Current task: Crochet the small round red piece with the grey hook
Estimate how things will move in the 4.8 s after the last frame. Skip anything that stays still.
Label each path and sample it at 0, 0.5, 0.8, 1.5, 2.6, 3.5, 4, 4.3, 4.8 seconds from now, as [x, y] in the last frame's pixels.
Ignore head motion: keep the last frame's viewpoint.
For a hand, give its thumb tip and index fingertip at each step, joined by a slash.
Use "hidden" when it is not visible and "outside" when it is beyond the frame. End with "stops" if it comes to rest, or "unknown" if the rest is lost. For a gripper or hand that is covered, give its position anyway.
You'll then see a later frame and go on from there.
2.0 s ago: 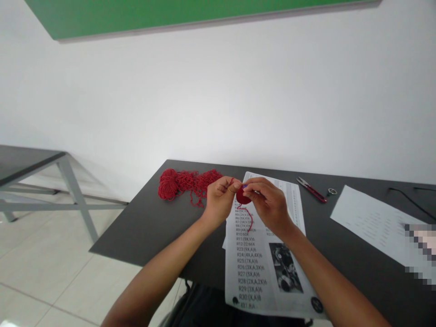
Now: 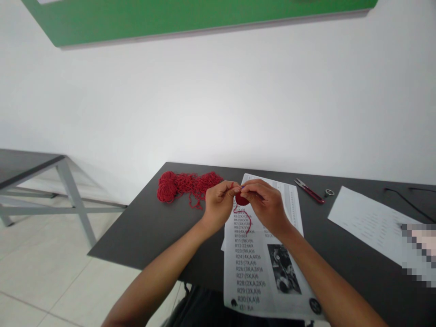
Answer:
grey crochet hook: hidden hidden hidden hidden hidden [280, 181] [267, 192] [266, 196] [273, 198]
left hand: [240, 187]/[240, 193] [241, 183]/[237, 191] [240, 184]/[238, 192] [241, 189]/[241, 194] [239, 185]/[235, 184] stops
right hand: [242, 191]/[241, 195] [243, 193]/[240, 195] [242, 192]/[240, 194] [240, 193]/[243, 188] [260, 185]/[257, 185] [279, 171]/[276, 182] [260, 188]/[260, 187] [248, 193]/[255, 189] [256, 191]/[249, 186]

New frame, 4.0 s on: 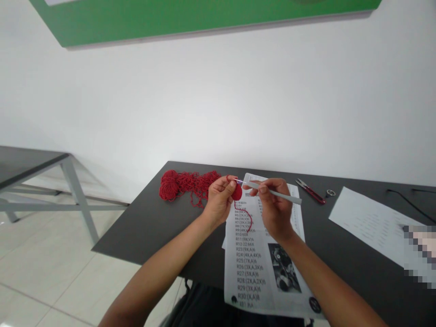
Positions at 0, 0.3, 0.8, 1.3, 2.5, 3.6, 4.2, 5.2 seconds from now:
small round red crochet piece: [237, 193] [237, 193] [237, 193] [238, 193] [240, 195] [242, 192] [244, 191] [248, 192]
grey crochet hook: [268, 191] [267, 195] [274, 197] [272, 200] [266, 203] [269, 205] [274, 198] [274, 210]
left hand: [238, 183]/[235, 181] [237, 183]/[234, 181] [239, 183]/[233, 182] [238, 183]/[234, 181] [232, 180]/[246, 178] [241, 185]/[243, 177] [243, 197]/[250, 187] [252, 198]/[249, 177]
right hand: [262, 187]/[261, 186] [249, 192]/[257, 188] [257, 190]/[250, 185] [252, 192]/[247, 187] [244, 190]/[243, 190] [248, 190]/[248, 191] [245, 190]/[248, 189] [255, 191]/[251, 191]

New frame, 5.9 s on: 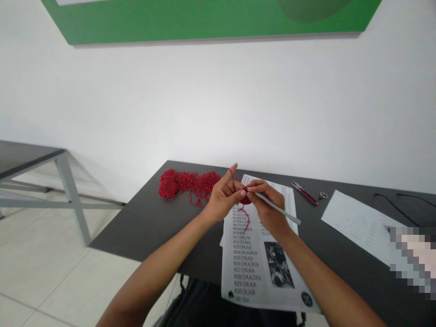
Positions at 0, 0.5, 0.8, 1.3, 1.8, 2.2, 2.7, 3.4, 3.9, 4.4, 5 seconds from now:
small round red crochet piece: [245, 197] [247, 199] [247, 198] [248, 201] [247, 200] [246, 198] [245, 195] [234, 188] [234, 188] [240, 191] [241, 200]
grey crochet hook: [271, 203] [272, 203] [275, 196] [280, 187] [284, 189] [283, 194] [257, 211] [267, 210] [272, 207] [272, 205] [273, 208]
left hand: [248, 193]/[238, 164] [249, 194]/[238, 164] [250, 195]/[240, 165] [251, 198]/[244, 167] [251, 198]/[243, 166] [249, 197]/[245, 168] [246, 188]/[241, 171] [240, 188]/[229, 158] [238, 186]/[235, 166] [246, 192]/[238, 167] [245, 194]/[244, 172]
right hand: [247, 192]/[248, 193] [247, 193]/[252, 191] [249, 190]/[252, 191] [261, 184]/[258, 190] [263, 185]/[260, 189] [255, 192]/[255, 193] [247, 202]/[240, 196] [246, 195]/[245, 194] [250, 192]/[246, 192] [249, 193]/[243, 194] [252, 197]/[245, 195]

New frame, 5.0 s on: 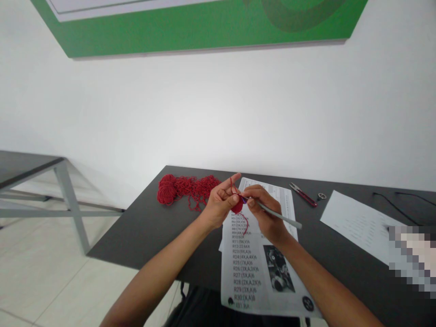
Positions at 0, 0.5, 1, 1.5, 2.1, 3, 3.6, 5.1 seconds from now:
small round red crochet piece: [238, 204] [235, 201] [234, 199] [229, 198] [228, 197] [242, 199] [243, 202] [239, 196]
grey crochet hook: [270, 212] [270, 212] [271, 208] [271, 211] [271, 211] [272, 191] [275, 190] [253, 218]
left hand: [241, 198]/[240, 175] [236, 195]/[232, 168] [234, 192]/[231, 171] [229, 192]/[236, 177] [228, 195]/[235, 181] [249, 199]/[242, 177] [250, 200]/[244, 180] [247, 197]/[243, 180]
right hand: [248, 200]/[241, 199] [250, 203]/[241, 199] [256, 199]/[243, 195] [250, 203]/[242, 204] [250, 201]/[242, 204] [251, 189]/[249, 188] [253, 188]/[252, 188] [245, 205]/[236, 202]

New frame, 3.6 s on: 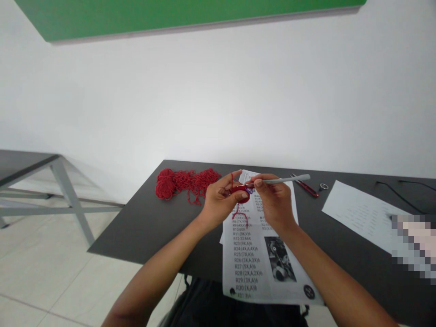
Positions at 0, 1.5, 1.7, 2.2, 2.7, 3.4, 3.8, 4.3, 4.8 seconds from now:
small round red crochet piece: [243, 194] [239, 189] [242, 193] [235, 190] [231, 184] [238, 190] [239, 190] [250, 179] [248, 185]
grey crochet hook: [277, 182] [254, 211] [258, 213] [269, 198] [262, 205] [267, 189] [266, 199] [274, 205] [279, 187]
left hand: [250, 193]/[243, 172] [247, 190]/[242, 172] [246, 188]/[247, 176] [241, 183]/[239, 166] [237, 180]/[237, 182] [244, 187]/[242, 173] [245, 187]/[242, 171] [255, 175]/[253, 165] [251, 179]/[249, 168]
right hand: [253, 180]/[252, 180] [245, 198]/[235, 195] [246, 199]/[237, 190] [245, 192]/[240, 192] [241, 191]/[239, 191] [250, 184]/[245, 185] [244, 188]/[238, 187] [257, 183]/[247, 179] [254, 182]/[252, 181]

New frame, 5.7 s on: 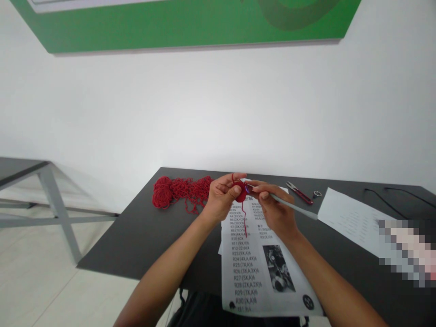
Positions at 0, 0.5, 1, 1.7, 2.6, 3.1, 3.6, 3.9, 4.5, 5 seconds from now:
small round red crochet piece: [241, 193] [237, 193] [243, 195] [250, 196] [251, 195] [253, 197] [251, 196] [251, 195] [244, 188] [245, 191]
grey crochet hook: [282, 202] [280, 201] [270, 193] [275, 196] [283, 199] [287, 190] [295, 185] [296, 186] [272, 215] [283, 203]
left hand: [243, 188]/[244, 176] [237, 188]/[240, 181] [244, 190]/[247, 184] [255, 192]/[256, 178] [254, 192]/[250, 179] [256, 196]/[252, 179] [255, 194]/[250, 177] [257, 193]/[251, 177] [252, 190]/[250, 176] [249, 187]/[246, 171]
right hand: [261, 193]/[254, 191] [261, 194]/[253, 194] [264, 182]/[257, 186] [253, 186]/[251, 186] [255, 190]/[255, 188] [269, 185]/[258, 187] [272, 181]/[265, 185] [266, 183]/[262, 186] [250, 198]/[244, 194] [255, 195]/[250, 191]

